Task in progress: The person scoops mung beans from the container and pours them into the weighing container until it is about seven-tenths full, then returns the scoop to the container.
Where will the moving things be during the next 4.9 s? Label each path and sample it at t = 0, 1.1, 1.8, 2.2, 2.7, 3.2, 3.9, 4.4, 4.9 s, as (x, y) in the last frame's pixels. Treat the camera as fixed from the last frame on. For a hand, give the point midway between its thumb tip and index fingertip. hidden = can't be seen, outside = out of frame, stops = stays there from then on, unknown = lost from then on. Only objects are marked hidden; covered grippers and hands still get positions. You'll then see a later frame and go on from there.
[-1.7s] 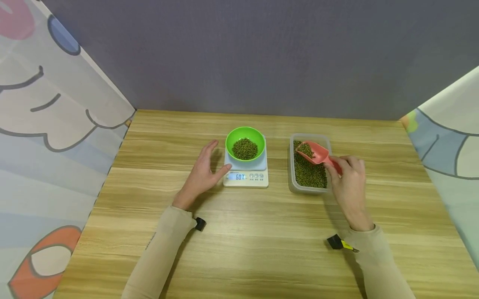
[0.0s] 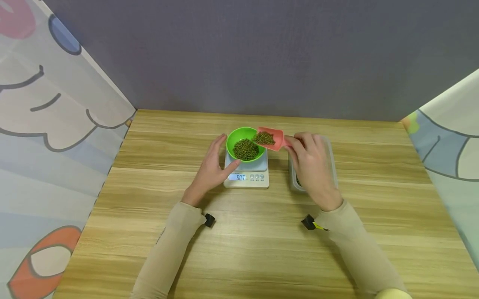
pink plastic scoop: (272, 140) (270, 139) (290, 144) (306, 149) (319, 153) (325, 159) (325, 164) (320, 168) (316, 168)
left hand: (231, 148) (231, 147) (224, 150) (221, 152) stops
right hand: (287, 141) (285, 140) (307, 148) (325, 153) (339, 158) (344, 160) (345, 164) (334, 167) (332, 169)

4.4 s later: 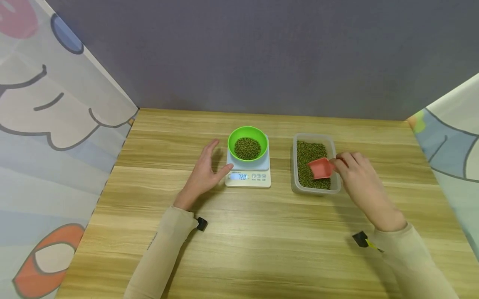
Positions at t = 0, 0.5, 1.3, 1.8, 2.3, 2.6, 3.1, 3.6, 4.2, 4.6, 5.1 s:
pink plastic scoop: (323, 168) (318, 168) (316, 169) (317, 168) (319, 167) (321, 167) (322, 165) (324, 164) (316, 154) (301, 148) (281, 138)
left hand: (223, 153) (223, 153) (224, 153) (223, 152) (223, 152) (223, 152) (224, 152) (226, 152) (227, 149) (228, 147) (231, 145)
right hand: (337, 167) (335, 169) (332, 170) (335, 170) (339, 170) (341, 170) (342, 169) (345, 168) (337, 157) (320, 149) (298, 136)

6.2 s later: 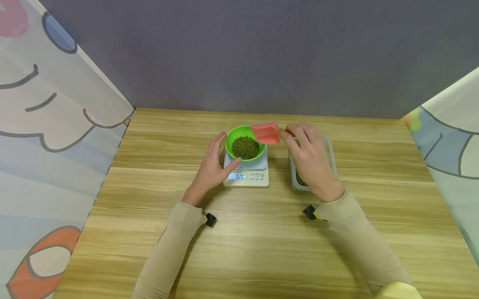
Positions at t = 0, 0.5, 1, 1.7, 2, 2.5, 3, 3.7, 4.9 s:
pink plastic scoop: (268, 133) (274, 136) (290, 143) (313, 149) (318, 153) (322, 162) (324, 171) (319, 166) (314, 159)
left hand: (231, 146) (228, 146) (222, 148) (219, 149) unknown
right hand: (287, 132) (291, 136) (308, 143) (332, 153) (338, 159) (338, 172) (339, 177) (332, 173) (325, 165)

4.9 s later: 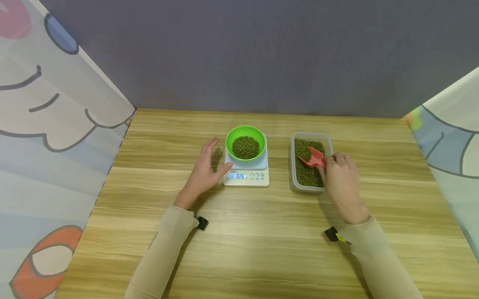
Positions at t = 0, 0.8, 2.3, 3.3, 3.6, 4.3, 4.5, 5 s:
pink plastic scoop: (314, 159) (314, 159) (316, 157) (311, 148) (298, 145) (272, 140) (270, 139) (266, 140)
right hand: (325, 164) (326, 166) (330, 167) (327, 156) (314, 153) (287, 143) (283, 142) (279, 142)

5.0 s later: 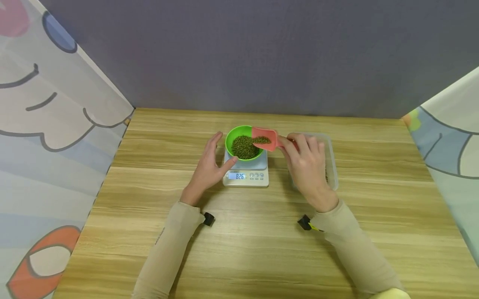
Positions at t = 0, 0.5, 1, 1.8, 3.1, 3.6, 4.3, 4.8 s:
pink plastic scoop: (266, 140) (267, 138) (278, 142) (309, 148) (316, 161) (312, 160) (310, 157) (310, 156)
left hand: (227, 145) (227, 144) (223, 146) (218, 150) stops
right hand: (280, 142) (280, 141) (292, 145) (326, 155) (331, 169) (325, 166) (321, 162) (319, 161)

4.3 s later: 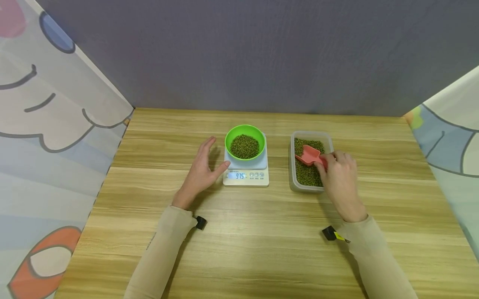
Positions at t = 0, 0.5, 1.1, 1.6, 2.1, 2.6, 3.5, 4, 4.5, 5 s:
pink plastic scoop: (311, 156) (310, 155) (310, 154) (311, 153) (312, 153) (312, 153) (316, 149) (303, 142) (280, 139) (270, 137)
right hand: (322, 161) (320, 161) (319, 162) (322, 163) (324, 164) (324, 165) (329, 161) (317, 153) (293, 147) (283, 141)

